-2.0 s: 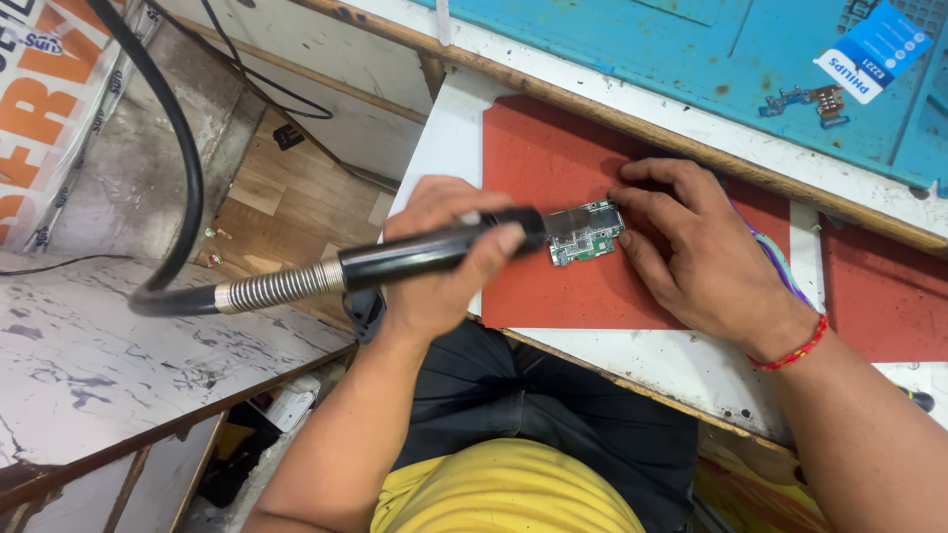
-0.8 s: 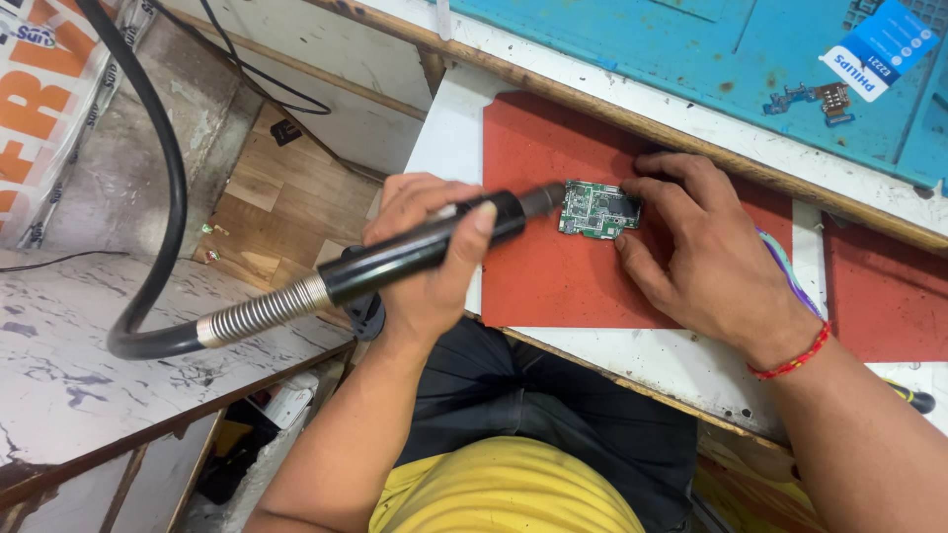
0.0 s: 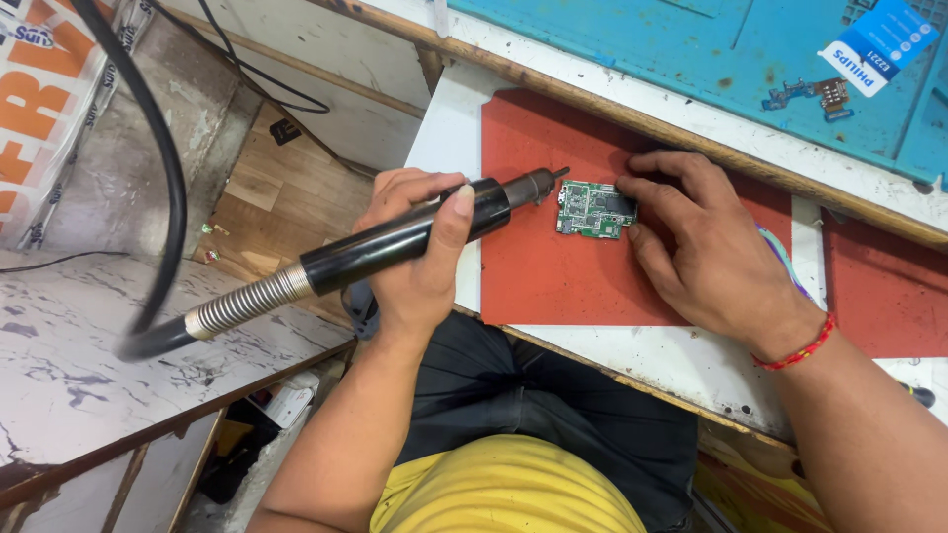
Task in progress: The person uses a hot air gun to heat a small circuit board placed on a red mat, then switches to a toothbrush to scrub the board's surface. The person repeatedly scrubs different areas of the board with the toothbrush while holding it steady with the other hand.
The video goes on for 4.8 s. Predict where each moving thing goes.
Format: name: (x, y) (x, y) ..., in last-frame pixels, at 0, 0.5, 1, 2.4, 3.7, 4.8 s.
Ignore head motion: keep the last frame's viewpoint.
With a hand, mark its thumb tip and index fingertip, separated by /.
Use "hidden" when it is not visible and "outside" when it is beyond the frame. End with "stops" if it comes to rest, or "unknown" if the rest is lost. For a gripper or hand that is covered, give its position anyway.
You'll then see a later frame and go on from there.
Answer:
black hot air gun with hose: (394, 243) (396, 243) (406, 243) (413, 239) (422, 261) (423, 265)
small green circuit board: (595, 210) (595, 211) (595, 223) (590, 228) (590, 233) (591, 223)
left hand: (468, 199)/(457, 185) (469, 203)/(460, 185) (483, 209)/(474, 190) (498, 215)/(489, 195) (518, 246)/(506, 220) (524, 255)/(510, 224)

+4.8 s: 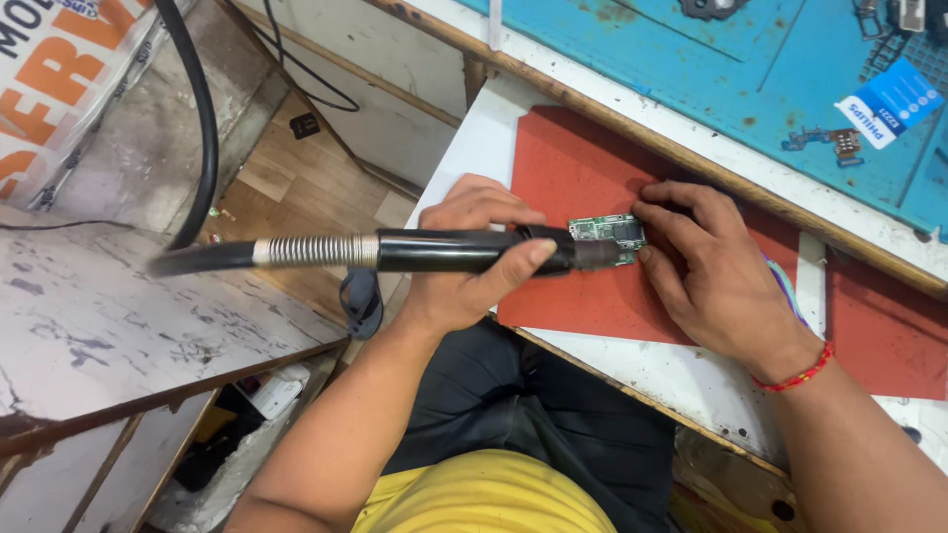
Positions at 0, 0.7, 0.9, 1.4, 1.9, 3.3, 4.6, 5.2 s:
black hot air gun with hose: (452, 252) (459, 247) (454, 245) (457, 244) (461, 239) (455, 272) outside (295, 25)
small green circuit board: (607, 234) (608, 232) (607, 231) (605, 233) (609, 240) (604, 234) (620, 233) (628, 232)
left hand: (549, 252)/(537, 223) (555, 255)/(545, 225) (547, 258)/(539, 225) (550, 251)/(538, 219) (544, 238)/(531, 212) (548, 278)/(533, 233) outside (585, 204)/(566, 161)
right hand: (644, 254)/(637, 207) (645, 257)/(640, 207) (647, 254)/(639, 203) (644, 257)/(637, 204) (646, 258)/(641, 206) (620, 297)/(639, 216) (621, 275)/(626, 220) (694, 296)/(690, 269)

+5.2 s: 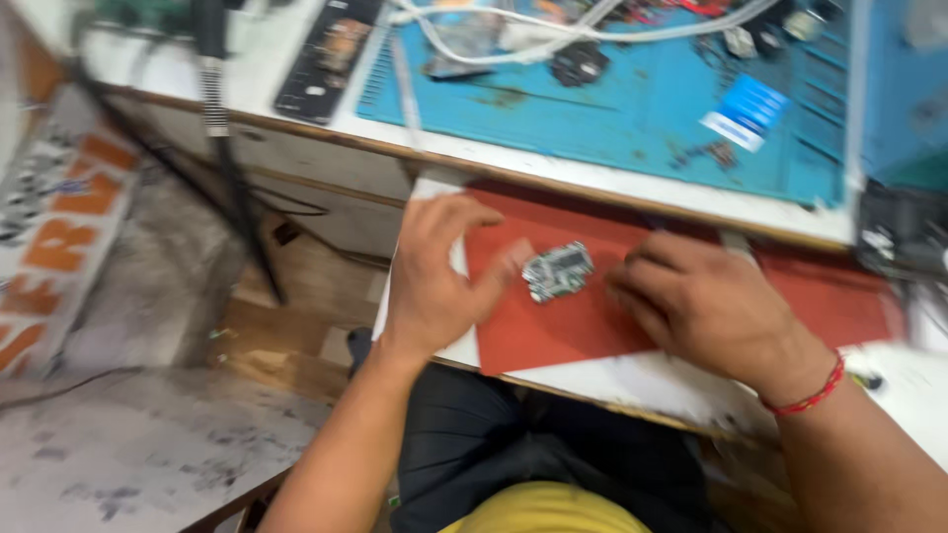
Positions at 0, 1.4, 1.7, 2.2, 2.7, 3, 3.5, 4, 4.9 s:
purple and teal toothbrush: hidden (543, 271) (571, 262) (561, 289) (554, 255) (538, 269) (552, 262) (568, 269) (542, 288)
left hand: (515, 259)/(489, 228) (542, 308)/(514, 271) (542, 307)/(512, 269) (544, 310)/(510, 261) (543, 311)/(514, 267) (543, 315)/(512, 260) (550, 308)/(523, 269) (549, 306)/(522, 267) (543, 315)/(516, 270)
right hand: (634, 308)/(624, 286) (623, 328)/(571, 268) (637, 324)/(589, 262) (640, 364)/(584, 302) (619, 331)/(567, 278) (617, 338)/(565, 289) (625, 315)/(577, 269) (633, 315)/(590, 268) (617, 338)/(567, 286)

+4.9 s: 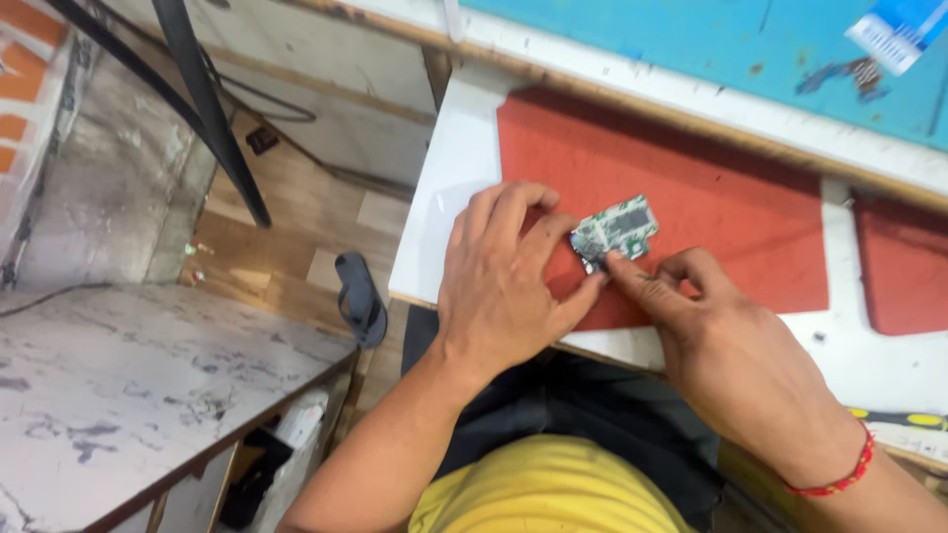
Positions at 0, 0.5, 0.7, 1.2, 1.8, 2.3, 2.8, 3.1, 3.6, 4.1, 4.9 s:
purple and teal toothbrush: (594, 246) (596, 245) (629, 244) (629, 224) (624, 217) (623, 226) (602, 223) (603, 225) (633, 192) (623, 209) (595, 230)
right hand: (675, 311)/(625, 246) (679, 318)/(625, 243) (696, 323)/(649, 244) (691, 299)/(652, 230) (686, 301)/(650, 227) (677, 308)/(637, 232) (670, 299)/(628, 227) (675, 292)/(633, 227) (686, 272)/(652, 209) (690, 291)/(647, 222) (659, 289)/(619, 234)

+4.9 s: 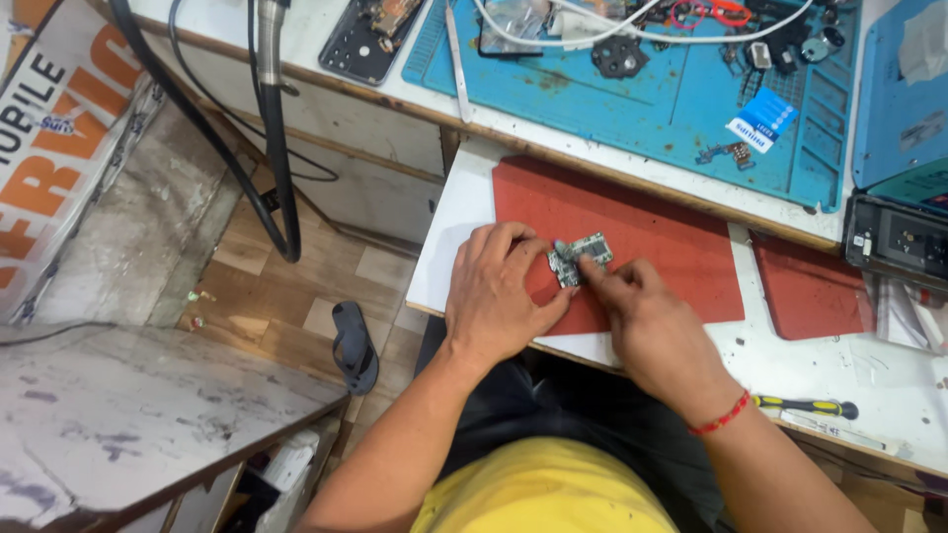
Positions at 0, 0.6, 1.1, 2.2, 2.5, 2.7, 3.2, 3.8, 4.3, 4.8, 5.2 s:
purple and teal toothbrush: (567, 253) (584, 244) (594, 260) (570, 253) (582, 231) (579, 241) (579, 239) (581, 247) (570, 265) (579, 237) (587, 247)
right hand: (619, 299)/(586, 256) (635, 299)/(599, 257) (646, 301)/(604, 248) (633, 302)/(593, 252) (634, 289)/(599, 237) (640, 287)/(601, 240) (639, 294)/(596, 250) (634, 321)/(594, 263) (635, 314)/(591, 261) (642, 309)/(604, 249) (637, 305)/(604, 246)

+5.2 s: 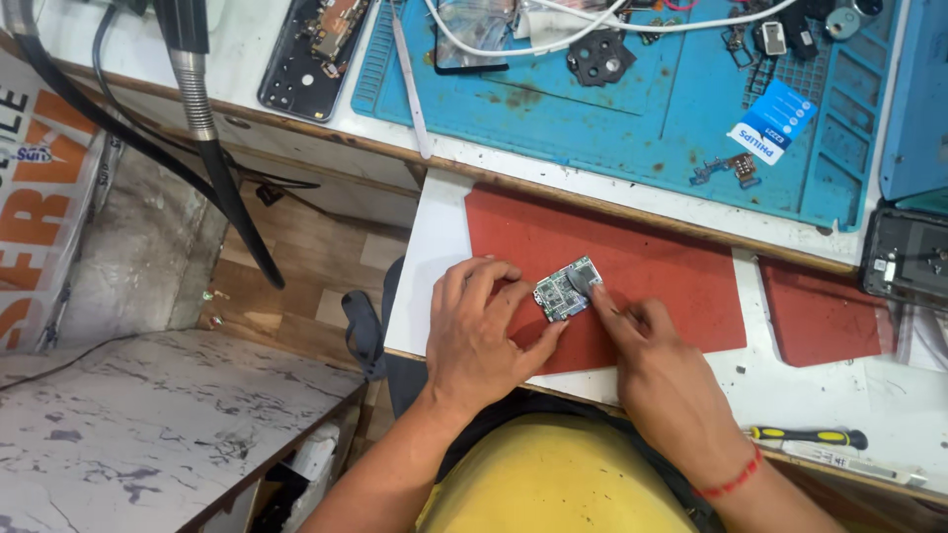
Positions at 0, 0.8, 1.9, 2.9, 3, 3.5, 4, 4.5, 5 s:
purple and teal toothbrush: (579, 280) (580, 258) (561, 286) (553, 294) (575, 269) (555, 277) (588, 252) (587, 256) (575, 274)
right hand: (632, 343)/(597, 279) (637, 318)/(595, 266) (634, 326)/(579, 271) (625, 343)/(577, 293) (631, 336)/(587, 282) (620, 348)/(575, 292) (641, 336)/(598, 277) stops

